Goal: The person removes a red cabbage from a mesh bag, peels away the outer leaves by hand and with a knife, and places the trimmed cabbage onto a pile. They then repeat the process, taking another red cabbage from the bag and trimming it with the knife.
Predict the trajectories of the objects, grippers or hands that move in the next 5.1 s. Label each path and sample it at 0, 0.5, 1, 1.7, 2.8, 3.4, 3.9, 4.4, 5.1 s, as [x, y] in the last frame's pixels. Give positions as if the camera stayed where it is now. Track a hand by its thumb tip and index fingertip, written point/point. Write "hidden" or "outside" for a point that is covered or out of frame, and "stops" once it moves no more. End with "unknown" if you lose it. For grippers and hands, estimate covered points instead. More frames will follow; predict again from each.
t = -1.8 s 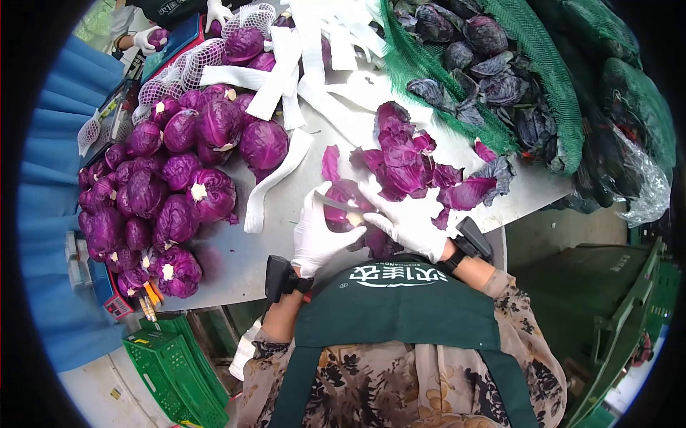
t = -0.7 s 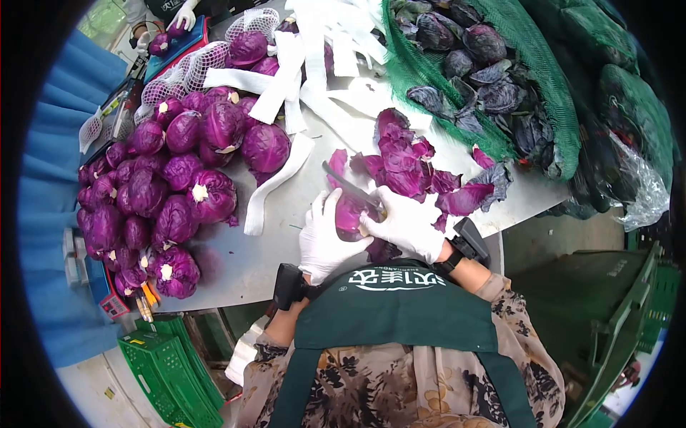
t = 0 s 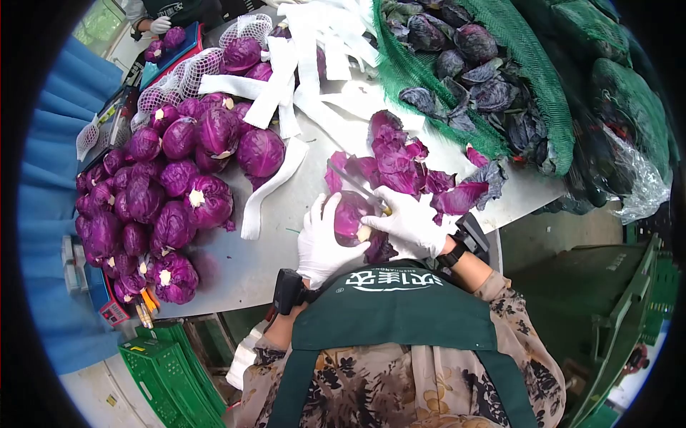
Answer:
red cabbage: [353, 217] [354, 220] [361, 223] [345, 231] [324, 240] [319, 244] [328, 216] [353, 216] [348, 205]
knife with yellow handle: [364, 193] [370, 192] [366, 194] [344, 196] [358, 211] [355, 191] [381, 191] [388, 200] [363, 206]
left hand: [363, 244]/[336, 195] [365, 246]/[340, 197] [367, 248]/[347, 198] [352, 262]/[335, 213] [340, 254]/[298, 224] [310, 259]/[293, 221] [283, 223]/[308, 197] [315, 215]/[363, 223] [366, 230]/[323, 183]
right hand: [365, 220]/[373, 202] [371, 208]/[380, 199] [379, 212]/[379, 201] [350, 220]/[356, 199] [362, 225]/[357, 214] [344, 212]/[335, 176] [363, 220]/[353, 183] [368, 228]/[367, 180] [379, 217]/[372, 187]

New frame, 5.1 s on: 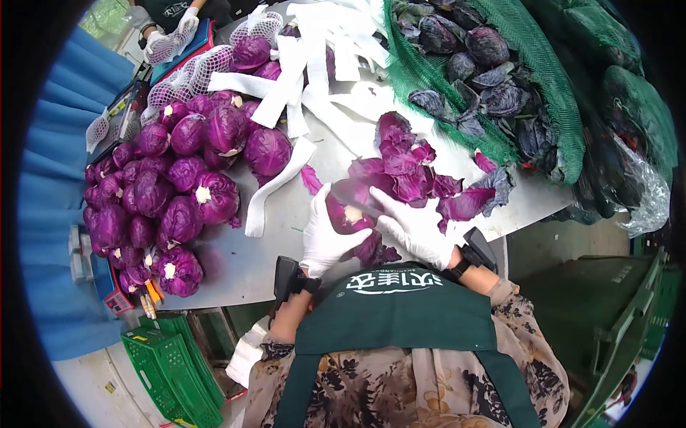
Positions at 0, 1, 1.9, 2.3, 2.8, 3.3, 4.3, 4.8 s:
red cabbage: [352, 208] [351, 215] [348, 235] [348, 240] [341, 238] [348, 238] [341, 245] [328, 219]
knife with yellow handle: [367, 210] [393, 153] [358, 225] [373, 207] [346, 225] [362, 231] [365, 198] [391, 193]
left hand: [369, 233]/[328, 184] [367, 239]/[326, 194] [364, 253]/[326, 210] [356, 254]/[325, 220] [347, 234]/[330, 208] [361, 248]/[334, 209] [350, 268]/[328, 220] [336, 248]/[299, 193]
right hand: [381, 221]/[377, 190] [396, 161]/[389, 165] [368, 247]/[361, 211] [387, 217]/[374, 205] [361, 244]/[353, 210] [372, 242]/[370, 230] [356, 215]/[357, 212] [370, 221]/[373, 174]

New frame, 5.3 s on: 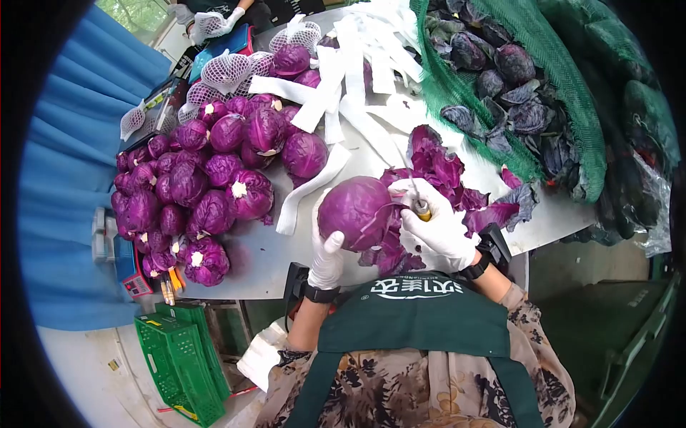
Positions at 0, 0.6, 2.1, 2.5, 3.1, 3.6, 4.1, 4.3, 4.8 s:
red cabbage: [355, 214] [343, 201] [375, 222] [372, 219] [354, 215] [359, 219] [369, 209] [383, 218] [391, 216]
knife with yellow handle: [419, 202] [428, 195] [399, 198] [424, 223] [439, 186] [415, 190] [416, 196] [419, 203] [402, 225]
left hand: [341, 231]/[329, 193] [332, 218]/[310, 183] [386, 248]/[361, 193] [376, 237]/[352, 191] [327, 222]/[335, 197] [313, 212]/[344, 195] [354, 223]/[331, 184] [391, 243]/[360, 199] [407, 236]/[373, 200]
right hand: [402, 210]/[399, 194] [407, 214]/[415, 172] [402, 222]/[405, 210] [402, 228]/[406, 222] [421, 205]/[426, 193] [398, 216]/[394, 183] [404, 204]/[402, 214] [414, 213]/[412, 224] [412, 238]/[415, 203]

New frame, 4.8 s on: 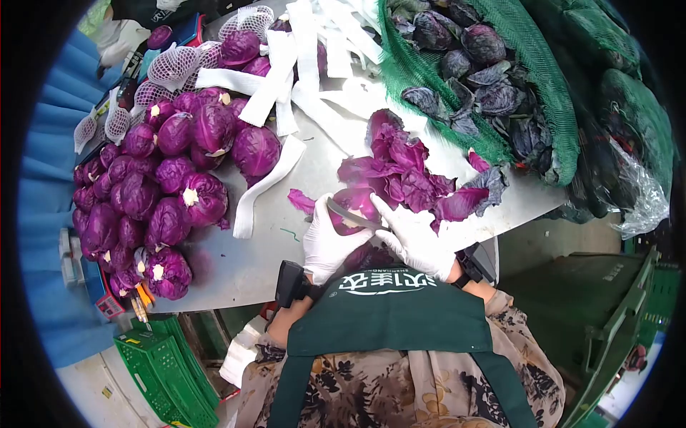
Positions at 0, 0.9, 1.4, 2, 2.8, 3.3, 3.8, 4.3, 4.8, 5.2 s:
red cabbage: [353, 213] [366, 213] [352, 232] [356, 241] [362, 240] [369, 239] [371, 240] [372, 246] [355, 244] [355, 244]
knife with yellow handle: [366, 223] [387, 190] [437, 151] [377, 215] [395, 217] [382, 226] [434, 151] [370, 204] [371, 223] [370, 220]
left hand: [371, 232]/[331, 196] [379, 241]/[346, 192] [357, 247]/[331, 211] [360, 259]/[336, 214] [375, 264]/[341, 212] [380, 261]/[349, 210] [379, 266]/[349, 205] [375, 272]/[359, 212] [363, 267]/[336, 219] [363, 258]/[340, 218]
right hand: [377, 236]/[377, 197] [385, 186]/[384, 169] [430, 170]/[428, 162] [382, 231]/[381, 216] [392, 215]/[402, 213] [387, 246]/[379, 218] [426, 165]/[428, 151] [377, 220]/[378, 213] [370, 253]/[376, 213] [376, 241]/[375, 214]

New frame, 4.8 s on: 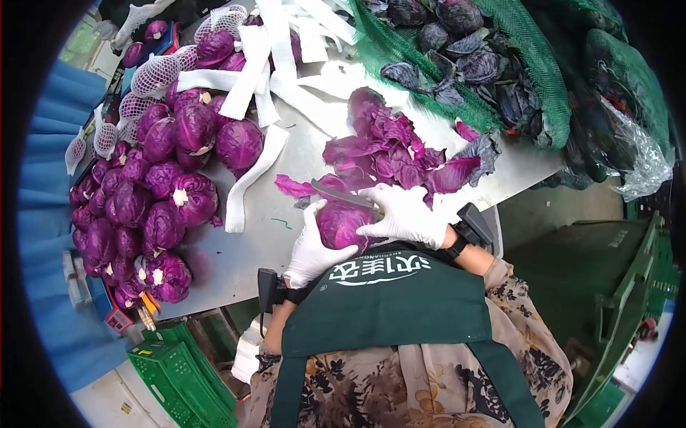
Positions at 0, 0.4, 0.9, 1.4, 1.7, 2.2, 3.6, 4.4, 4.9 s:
red cabbage: [345, 225] [345, 225] [318, 188] [321, 191] [323, 193] [320, 194] [325, 206] [328, 214] [328, 216]
knife with yellow handle: [359, 201] [358, 199] [341, 207] [331, 213] [336, 208] [340, 178] [349, 177] [399, 151] [349, 199]
left hand: [356, 248]/[323, 201] [355, 239]/[328, 200] [283, 183]/[314, 178] [290, 190]/[322, 180] [290, 190]/[317, 181] [300, 191]/[306, 185] [338, 219]/[295, 179] [343, 238]/[302, 185] [341, 241]/[302, 187]
right hand: [360, 232]/[364, 191] [367, 219]/[364, 192] [357, 219]/[352, 167] [345, 222]/[339, 169] [351, 216]/[345, 178] [340, 209]/[349, 175] [355, 212]/[346, 151] [382, 160]/[393, 130] [362, 208]/[346, 174]

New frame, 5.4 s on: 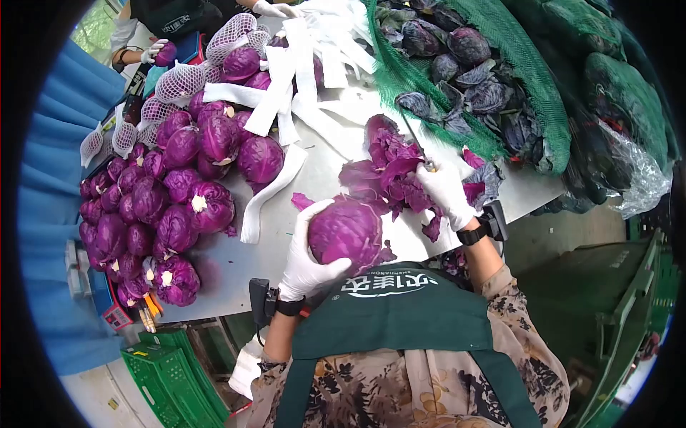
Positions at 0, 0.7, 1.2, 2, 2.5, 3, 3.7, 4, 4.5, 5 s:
red cabbage: [344, 234] [334, 226] [330, 232] [337, 236] [344, 244] [348, 245] [334, 242] [337, 245] [336, 244] [306, 210]
knife with yellow handle: [422, 155] [364, 204] [402, 185] [381, 194] [370, 201] [369, 201] [365, 200] [368, 199] [385, 198] [385, 186]
left hand: [355, 263]/[328, 204] [347, 250]/[310, 196] [317, 252]/[304, 199] [341, 266]/[317, 201] [347, 276]/[332, 212] [350, 278]/[339, 216] [300, 254]/[316, 208] [306, 250]/[327, 212] [290, 239]/[320, 219] [278, 222]/[293, 194]
right hand: [412, 171]/[413, 166] [367, 228]/[363, 191] [394, 196]/[384, 181] [376, 219]/[366, 200] [381, 226]/[373, 212] [380, 225]/[375, 211] [365, 245]/[354, 202] [369, 249]/[366, 214] [371, 235]/[375, 213] [374, 223]/[374, 195]

